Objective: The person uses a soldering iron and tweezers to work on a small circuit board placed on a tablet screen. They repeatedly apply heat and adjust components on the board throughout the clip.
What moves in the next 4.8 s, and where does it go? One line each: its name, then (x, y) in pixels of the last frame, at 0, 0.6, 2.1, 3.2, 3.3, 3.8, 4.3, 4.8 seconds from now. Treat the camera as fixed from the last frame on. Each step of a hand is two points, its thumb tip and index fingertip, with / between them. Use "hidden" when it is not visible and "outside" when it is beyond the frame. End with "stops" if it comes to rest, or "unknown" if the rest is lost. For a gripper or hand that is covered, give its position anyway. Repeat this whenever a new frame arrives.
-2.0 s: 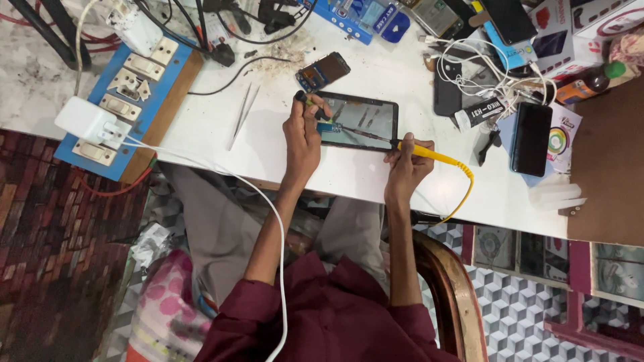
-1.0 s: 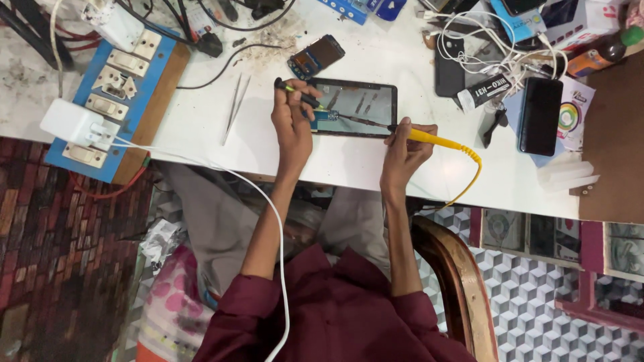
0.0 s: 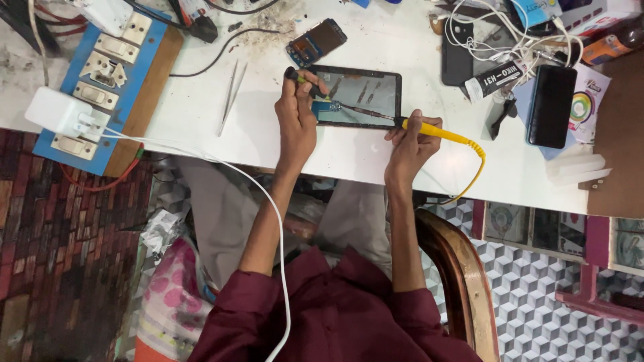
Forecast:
yellow soldering iron: (423, 128) (421, 128) (416, 127) (395, 96) (388, 95) (424, 112) (421, 129) (420, 126)
right hand: (419, 112)/(414, 126) (417, 112)/(413, 126) (411, 108)/(411, 123) (380, 78)/(390, 102) (375, 76)/(385, 101) (425, 96)/(420, 113) (419, 112)/(417, 128) (417, 110)/(414, 124)

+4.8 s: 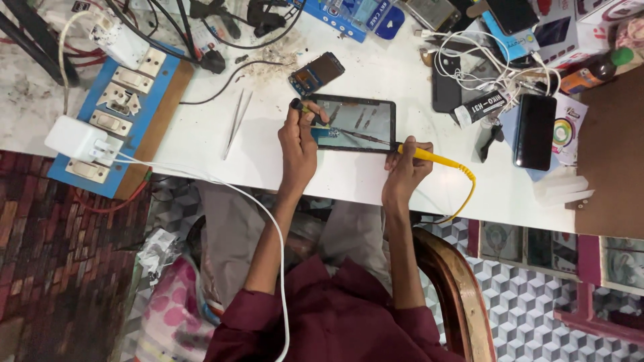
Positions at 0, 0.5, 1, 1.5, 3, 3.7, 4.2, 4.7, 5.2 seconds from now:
green and black screwdriver: (310, 114) (311, 114) (311, 114) (305, 111) (292, 131) (295, 118) (287, 105) (303, 108) (309, 111)
left hand: (308, 111)/(319, 110) (308, 108)/(320, 109) (307, 111)/(321, 111) (303, 110)/(314, 108) (300, 142)/(288, 121) (297, 99)/(309, 97) (281, 97)/(289, 100) (297, 97)/(309, 102) (304, 102)/(315, 106)
right hand: (413, 138)/(410, 151) (412, 139)/(410, 152) (411, 137)/(409, 152) (425, 136)/(415, 143) (415, 135)/(414, 141) (417, 137)/(414, 143) (406, 138)/(406, 146) (396, 136)/(403, 145) (395, 139)/(401, 148)

